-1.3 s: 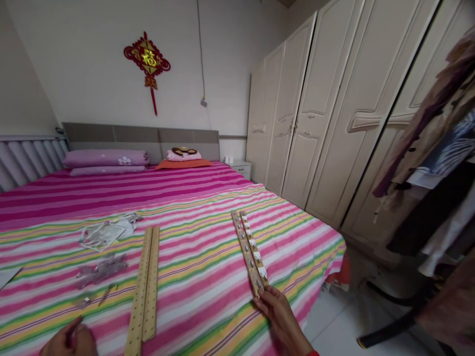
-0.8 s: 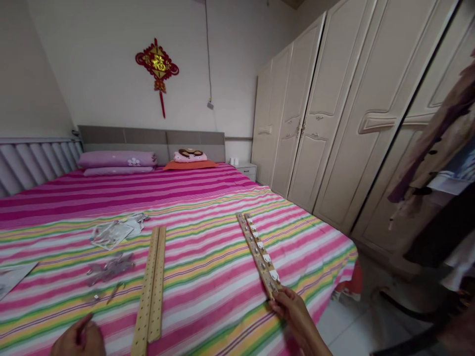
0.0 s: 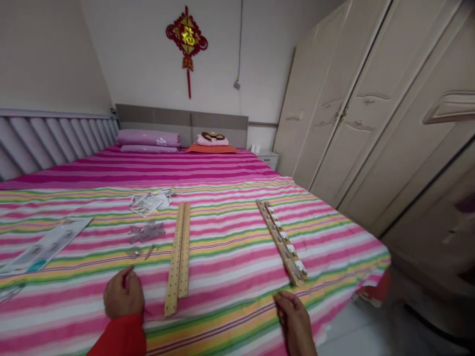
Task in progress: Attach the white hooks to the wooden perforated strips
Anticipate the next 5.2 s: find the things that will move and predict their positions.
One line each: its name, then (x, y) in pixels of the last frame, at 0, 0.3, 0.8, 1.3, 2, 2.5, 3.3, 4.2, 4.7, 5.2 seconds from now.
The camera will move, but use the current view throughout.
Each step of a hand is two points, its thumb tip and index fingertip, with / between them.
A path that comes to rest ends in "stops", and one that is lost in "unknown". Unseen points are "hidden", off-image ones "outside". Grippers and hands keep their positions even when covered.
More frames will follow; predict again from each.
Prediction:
perforated wooden strip: (185, 247) (185, 247) (185, 247) (187, 248) (203, 247) (204, 253) stops
clear adhesive hook: (150, 252) (150, 252) (150, 252) (150, 252) (150, 252) (149, 253) (186, 289) (209, 293) stops
left hand: (134, 272)/(136, 266) (135, 272)/(137, 266) (136, 272)/(138, 266) (135, 273)/(137, 267) (135, 273)/(137, 268) (150, 257)/(147, 255) (188, 276)/(186, 275) (198, 288)/(200, 282) (204, 281)/(204, 289) unknown
right hand: (277, 295)/(282, 295) (256, 290)/(259, 295) (239, 301)/(241, 310) (188, 284)/(195, 287) (203, 290)/(204, 287) (219, 287)/(216, 295) (214, 288)/(212, 291) (214, 288)/(217, 289) stops

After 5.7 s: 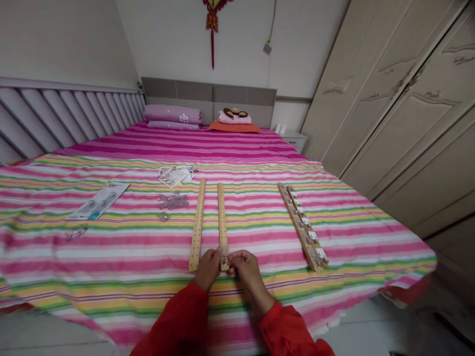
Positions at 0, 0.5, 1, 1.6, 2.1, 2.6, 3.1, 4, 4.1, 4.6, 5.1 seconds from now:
clear adhesive hook: (164, 216) (164, 216) (164, 216) (164, 216) (164, 218) (163, 220) (182, 223) (225, 230) (227, 231) (232, 243) (229, 252)
left hand: (223, 245)/(220, 259) (223, 246)/(219, 259) (225, 244)/(218, 258) (216, 248)/(223, 264) (168, 220)/(169, 218) (164, 217)/(165, 217) unknown
right hand: (229, 256)/(231, 258) (227, 254)/(231, 260) (225, 259)/(225, 264) (226, 258)/(224, 262) (234, 256)/(232, 264) (242, 250)/(239, 256) (243, 247)/(241, 254) (230, 227)/(229, 230) (231, 226)/(230, 231) (231, 231)/(229, 236) (228, 241)/(226, 241)

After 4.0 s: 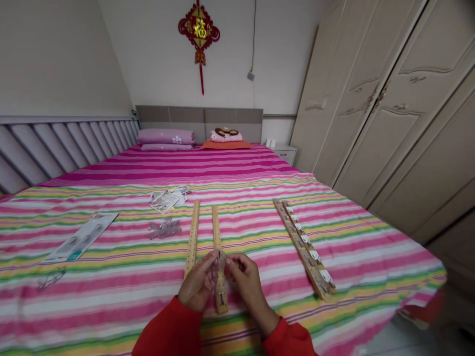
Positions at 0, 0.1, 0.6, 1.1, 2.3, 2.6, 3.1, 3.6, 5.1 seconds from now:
clear adhesive hook: (221, 261) (223, 262) (229, 277) (226, 288) (224, 265) (221, 261) (219, 266) (220, 270) (220, 271)
left hand: (218, 255)/(217, 252) (220, 257)/(218, 254) (225, 285)/(227, 286) (218, 290)/(223, 296) (223, 265)/(220, 268) (221, 260)/(219, 266) (218, 267)/(218, 269) (216, 273)/(219, 269) (215, 259)/(214, 253)
right hand: (226, 258)/(225, 261) (226, 257)/(226, 262) (227, 262)/(226, 267) (224, 276)/(222, 274) (230, 259)/(230, 261) (225, 254)/(224, 256) (222, 258)/(223, 255) (223, 260)/(221, 257) (223, 276)/(223, 257)

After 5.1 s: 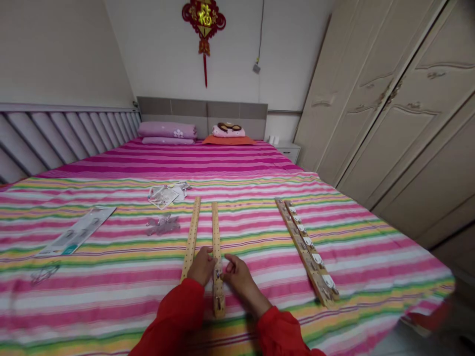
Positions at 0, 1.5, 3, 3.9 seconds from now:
clear adhesive hook: hidden (155, 226) (222, 257) (222, 269)
left hand: (214, 258)/(213, 252) (165, 229)/(166, 227) (228, 267)/(227, 263) (222, 268)/(221, 265)
right hand: (222, 276)/(222, 257) (228, 259)/(227, 259) (230, 256)/(231, 261) (224, 252)/(227, 256)

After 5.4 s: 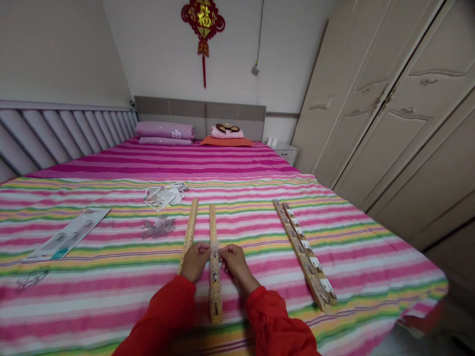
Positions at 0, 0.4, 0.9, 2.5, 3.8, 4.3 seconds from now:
perforated wooden strip: (214, 259) (214, 259) (214, 259) (215, 262) (216, 268) (215, 271)
clear adhesive hook: (216, 308) (216, 308) (216, 308) (217, 308) (222, 327) (222, 328)
clear adhesive hook: (215, 278) (215, 278) (215, 278) (216, 278) (219, 291) (218, 292)
clear adhesive hook: (215, 253) (214, 254) (214, 253) (215, 256) (217, 266) (216, 266)
left hand: (212, 250)/(210, 249) (211, 251)/(211, 250) (212, 252)/(211, 247) (217, 249)/(222, 253) (169, 233)/(171, 223) (167, 236)/(167, 233)
right hand: (219, 251)/(222, 254) (219, 251)/(221, 255) (218, 252)/(221, 254) (220, 243)/(222, 262) (223, 252)/(225, 265) (223, 254)/(224, 265)

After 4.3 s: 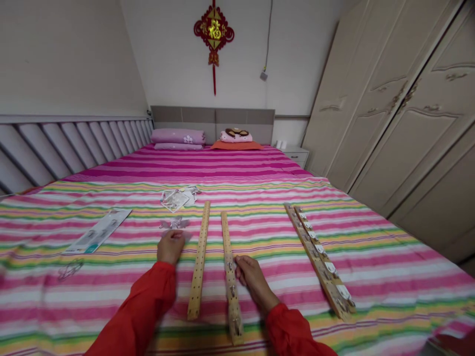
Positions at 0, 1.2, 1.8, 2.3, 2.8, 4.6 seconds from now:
clear adhesive hook: (183, 236) (231, 270) (228, 247) stops
left hand: (183, 235)/(183, 233) (223, 262)/(226, 263) (225, 242)/(223, 239) (225, 246)/(227, 239) (226, 245)/(228, 239) (231, 246)/(231, 240)
right hand: (237, 254)/(238, 266) (236, 266)/(235, 267) (233, 246)/(235, 246) stops

